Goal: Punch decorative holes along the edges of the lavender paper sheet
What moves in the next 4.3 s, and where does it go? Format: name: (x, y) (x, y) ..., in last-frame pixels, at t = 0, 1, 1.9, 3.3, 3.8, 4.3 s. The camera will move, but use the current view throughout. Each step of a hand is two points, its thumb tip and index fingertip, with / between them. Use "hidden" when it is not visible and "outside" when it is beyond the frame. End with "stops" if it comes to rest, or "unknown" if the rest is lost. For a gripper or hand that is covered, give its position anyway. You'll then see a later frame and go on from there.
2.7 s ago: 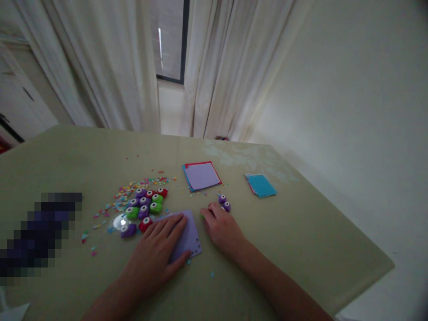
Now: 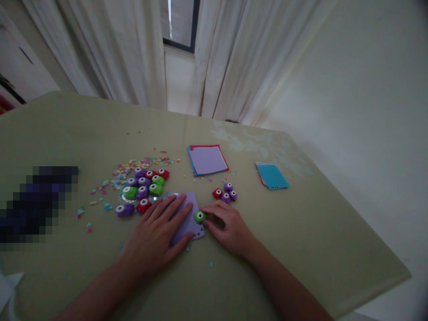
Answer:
left hand: (189, 231)/(193, 204) (189, 232)/(194, 203) (191, 228)/(195, 203) (241, 194)/(250, 194) (238, 196)/(240, 205) (201, 216)/(204, 199)
right hand: (204, 222)/(199, 212) (205, 223)/(200, 210) (190, 218)/(205, 213) (216, 179)/(214, 169) unknown

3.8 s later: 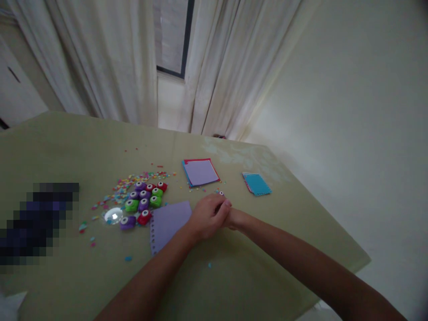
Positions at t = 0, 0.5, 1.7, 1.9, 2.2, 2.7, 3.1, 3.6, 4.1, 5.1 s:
lavender paper sheet with punched edges: (172, 225) (172, 225) (171, 237) (172, 236) (175, 233) stops
green craft punch: (157, 192) (157, 192) (185, 205) (195, 214) (197, 219) (196, 221) (196, 221) (191, 224) stops
left hand: (229, 201)/(231, 210) (198, 222)/(200, 207) (185, 249)/(187, 218) (185, 245)/(185, 218) (185, 245)/(184, 216) (185, 246)/(185, 215) (185, 245)/(185, 214) (184, 247)/(186, 215) (184, 247)/(186, 214) (182, 250)/(187, 218)

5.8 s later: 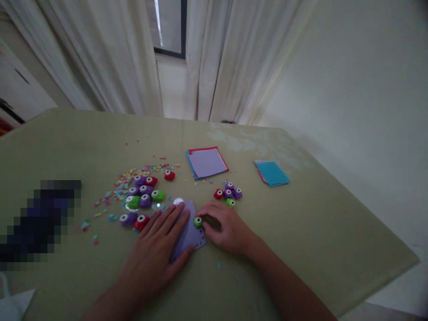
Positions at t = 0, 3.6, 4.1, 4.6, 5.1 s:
lavender paper sheet with punched edges: (182, 229) (182, 229) (182, 229) (182, 229) (181, 245)
green craft punch: (198, 222) (194, 220) (196, 219) (205, 208) (214, 198)
right hand: (206, 226)/(195, 219) (192, 216)/(205, 218) (196, 214)/(206, 217) (210, 208)/(208, 203) (134, 232)/(131, 225)

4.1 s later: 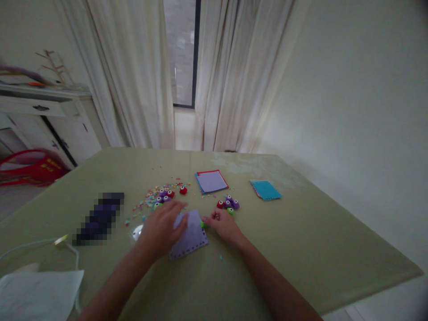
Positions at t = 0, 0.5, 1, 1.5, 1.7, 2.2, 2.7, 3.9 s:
lavender paper sheet with punched edges: (187, 234) (187, 234) (191, 246) (193, 243) (188, 239) stops
green craft punch: (203, 225) (210, 216) (216, 207) stops
red craft punch: (162, 224) (162, 224) (164, 224) (216, 220) (211, 222) (210, 225) (209, 222) (206, 227)
left hand: (180, 214)/(180, 204) (200, 241)/(202, 220) (201, 258)/(207, 235) (204, 254)/(209, 225) (201, 248)/(205, 221) (197, 244)/(202, 218) (198, 243)/(202, 219) (200, 246)/(203, 218)
right hand: (202, 219)/(211, 222) (213, 214)/(212, 211) (160, 227)/(158, 222) (212, 222)/(212, 219) (212, 227)/(208, 222) (210, 229)/(213, 223) (209, 227)/(211, 223) (209, 231)/(206, 224)

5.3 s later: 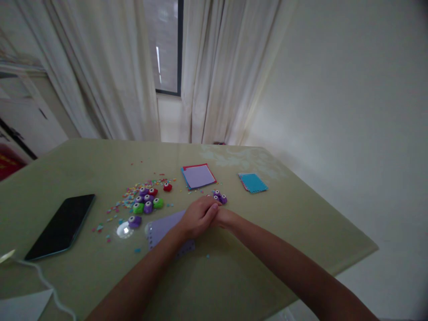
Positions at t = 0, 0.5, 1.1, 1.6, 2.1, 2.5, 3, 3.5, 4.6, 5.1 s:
red craft punch: hidden (189, 221) (207, 206) stops
purple craft punch: (135, 222) (135, 222) (135, 221) (193, 217) (191, 216) (190, 219) (188, 218) (189, 219) hidden hidden
left hand: (218, 204)/(223, 207) (184, 214)/(190, 205) (182, 240)/(185, 215) (182, 242)/(179, 214) (183, 240)/(181, 214) (184, 238)/(183, 211) (185, 241)/(186, 212) (184, 241)/(186, 212) (205, 187)/(212, 189) (210, 193)/(219, 200)

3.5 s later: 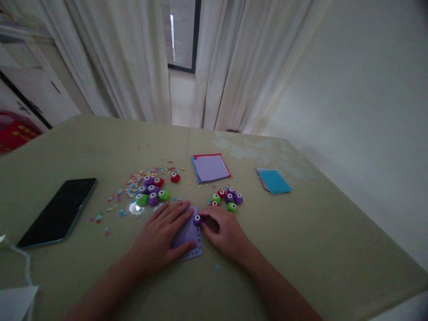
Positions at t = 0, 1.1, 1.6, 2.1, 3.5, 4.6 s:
purple craft punch: (197, 220) hidden hidden hidden (225, 196) (225, 196)
green craft punch: (142, 200) (142, 200) (142, 200) (142, 200) hidden (204, 217)
left hand: (191, 243)/(194, 210) (222, 188)/(229, 188) (227, 195)/(235, 201) (207, 188)/(218, 185) (182, 247)/(192, 217) (187, 247)/(190, 214)

